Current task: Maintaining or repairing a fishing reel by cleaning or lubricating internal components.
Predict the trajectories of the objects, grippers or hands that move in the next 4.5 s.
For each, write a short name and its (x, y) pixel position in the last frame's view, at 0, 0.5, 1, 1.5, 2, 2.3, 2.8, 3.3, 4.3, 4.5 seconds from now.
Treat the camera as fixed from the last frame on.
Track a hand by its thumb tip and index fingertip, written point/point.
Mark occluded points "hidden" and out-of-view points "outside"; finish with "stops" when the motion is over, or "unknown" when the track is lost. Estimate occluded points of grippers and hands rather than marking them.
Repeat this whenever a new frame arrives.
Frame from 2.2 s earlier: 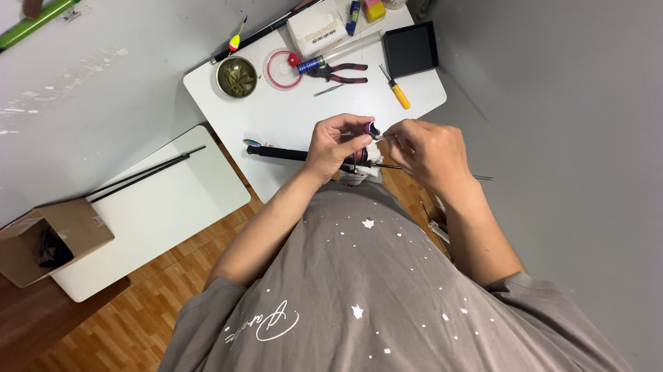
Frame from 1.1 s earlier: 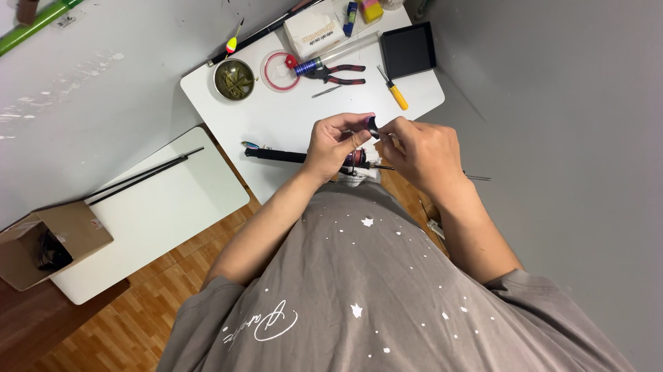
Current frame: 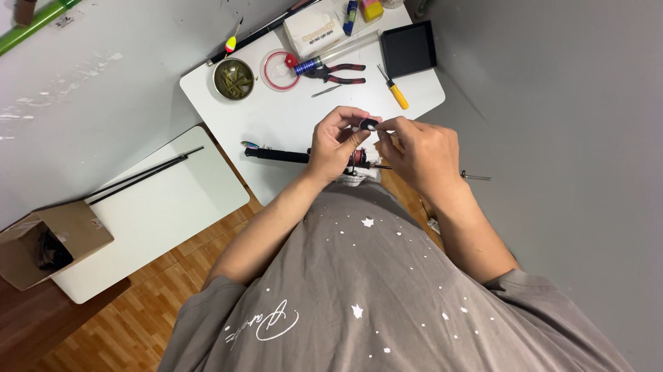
white cotton swab: (376, 128) (364, 132) (376, 131) hidden hidden hidden (387, 135) (383, 136) (395, 128) (391, 129)
right hand: (381, 135)/(386, 131) (375, 138)/(375, 132) (380, 138)/(383, 131) (387, 135)/(389, 128) (389, 136)/(389, 130) (391, 136)/(391, 128) (394, 138)/(394, 132) (389, 137)/(392, 131) (399, 128)/(397, 125) (390, 129)/(390, 123)

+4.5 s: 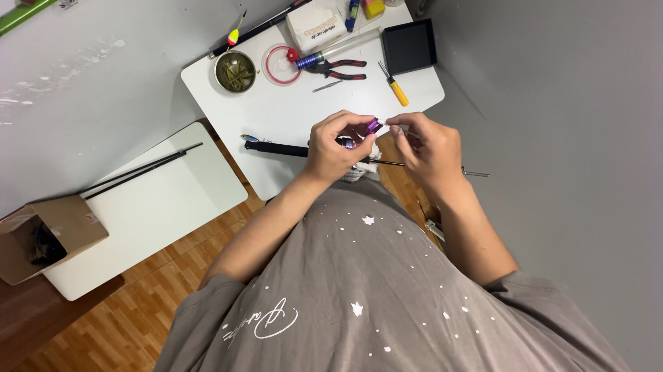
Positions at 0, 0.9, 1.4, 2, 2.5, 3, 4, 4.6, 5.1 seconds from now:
purple reel cap: (373, 126) (371, 129) (371, 129) (370, 128) (372, 126) (373, 120) (369, 115) (335, 118) (311, 134)
white cotton swab: (394, 127) (384, 133) (381, 133) (378, 135) (393, 128) (396, 126) (380, 125) (385, 102) (381, 98)
left hand: (373, 135)/(373, 120) (373, 137)/(372, 124) (373, 138)/(372, 126) (370, 138)/(372, 125) (375, 137)/(370, 123) (365, 127)/(370, 117) (359, 123)/(359, 102) (322, 113)/(336, 105) (300, 130)/(304, 118)
right hand: (392, 127)/(393, 121) (391, 131)/(391, 126) (389, 132)/(389, 128) (384, 137)/(386, 130) (397, 128)/(396, 122) (393, 124)/(395, 116) (385, 125)/(389, 120) (387, 103)/(392, 102) (382, 101)/(387, 100)

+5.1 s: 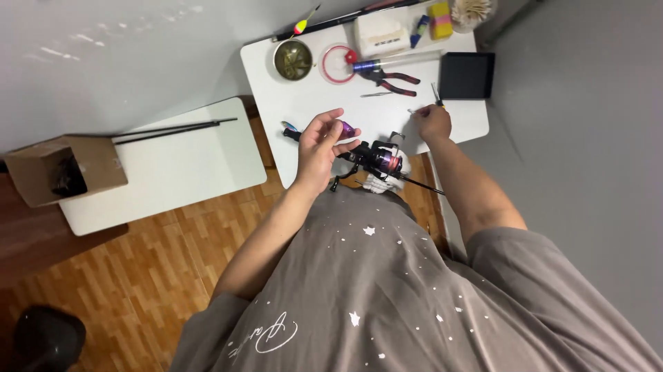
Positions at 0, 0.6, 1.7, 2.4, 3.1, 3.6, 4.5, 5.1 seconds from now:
white cotton swab: (414, 113) (415, 110) (412, 114) (412, 114) (412, 114) (413, 112) (374, 115) (340, 117)
left hand: (337, 123)/(344, 113) (348, 141)/(343, 127) (345, 135)/(354, 133) (346, 124)/(346, 123) (354, 126)/(343, 135) (329, 130)/(333, 132) (350, 129)/(349, 124) (343, 123)/(342, 120)
right hand: (415, 115)/(419, 115) (417, 115)/(420, 113) (437, 126)/(441, 119) (440, 127)/(444, 123) (437, 125)/(442, 118) (416, 121)/(418, 115) (361, 123)/(353, 119) (353, 127)/(351, 107)

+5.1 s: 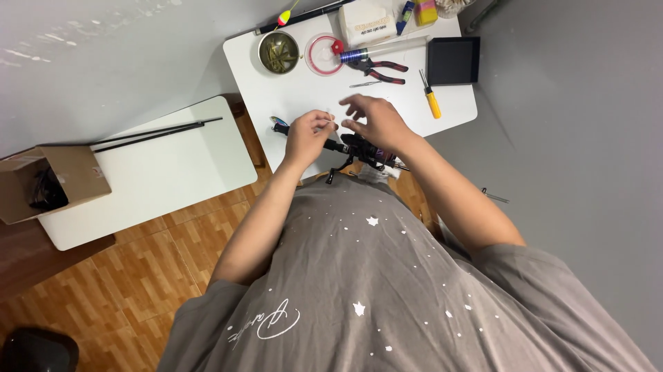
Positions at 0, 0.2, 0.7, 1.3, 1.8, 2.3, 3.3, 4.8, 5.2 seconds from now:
right hand: (344, 127)/(341, 108) (350, 145)/(350, 126) (351, 147)/(352, 134) stops

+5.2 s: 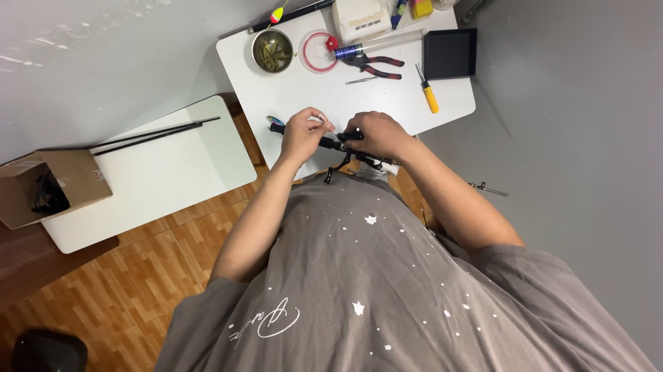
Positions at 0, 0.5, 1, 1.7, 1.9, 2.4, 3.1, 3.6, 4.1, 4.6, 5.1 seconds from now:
purple reel cap: hidden hidden hidden hidden hidden (324, 131) (335, 138) (335, 139) hidden hidden hidden
white cotton swab: (323, 122) (325, 123) (337, 120) (413, 96) (411, 98) (407, 103) stops
left hand: (330, 123)/(325, 121) (330, 122)/(326, 122) (340, 119)/(335, 120) (317, 124)/(320, 117) (320, 121)/(323, 113) (332, 139)/(331, 127) (338, 144)/(340, 133) (336, 147)/(341, 133) (329, 131)/(333, 128) (345, 128)/(332, 140) (348, 132)/(337, 140)
right hand: (347, 147)/(349, 135) (348, 148)/(349, 134) (343, 131)/(350, 125) (417, 98)/(415, 110) (419, 100)/(416, 111) (430, 108)/(438, 97) (429, 111)/(432, 106) (436, 111)/(438, 106) stops

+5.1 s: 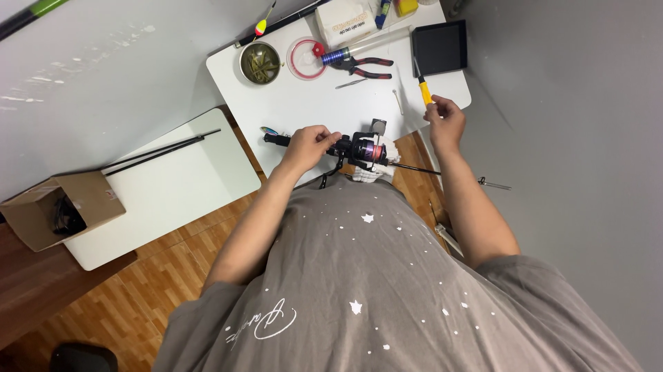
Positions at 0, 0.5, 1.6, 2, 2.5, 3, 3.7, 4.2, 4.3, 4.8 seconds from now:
yellow-handled screwdriver: (424, 88) (434, 79) hidden hidden (385, 93) (356, 122) (405, 139) stops
left hand: (340, 135)/(330, 144) (332, 152)/(336, 140) (333, 151)/(337, 140) (332, 154)/(337, 144) (335, 152)/(336, 138) (329, 146)/(327, 123) (318, 140)/(319, 136) (324, 148)/(324, 145) stops
right hand: (431, 104)/(432, 98) (460, 64)/(464, 58) (381, 93)/(385, 90) (382, 93)/(386, 92) (368, 95)/(374, 94) (338, 127)/(342, 128) (338, 156)/(346, 145) stops

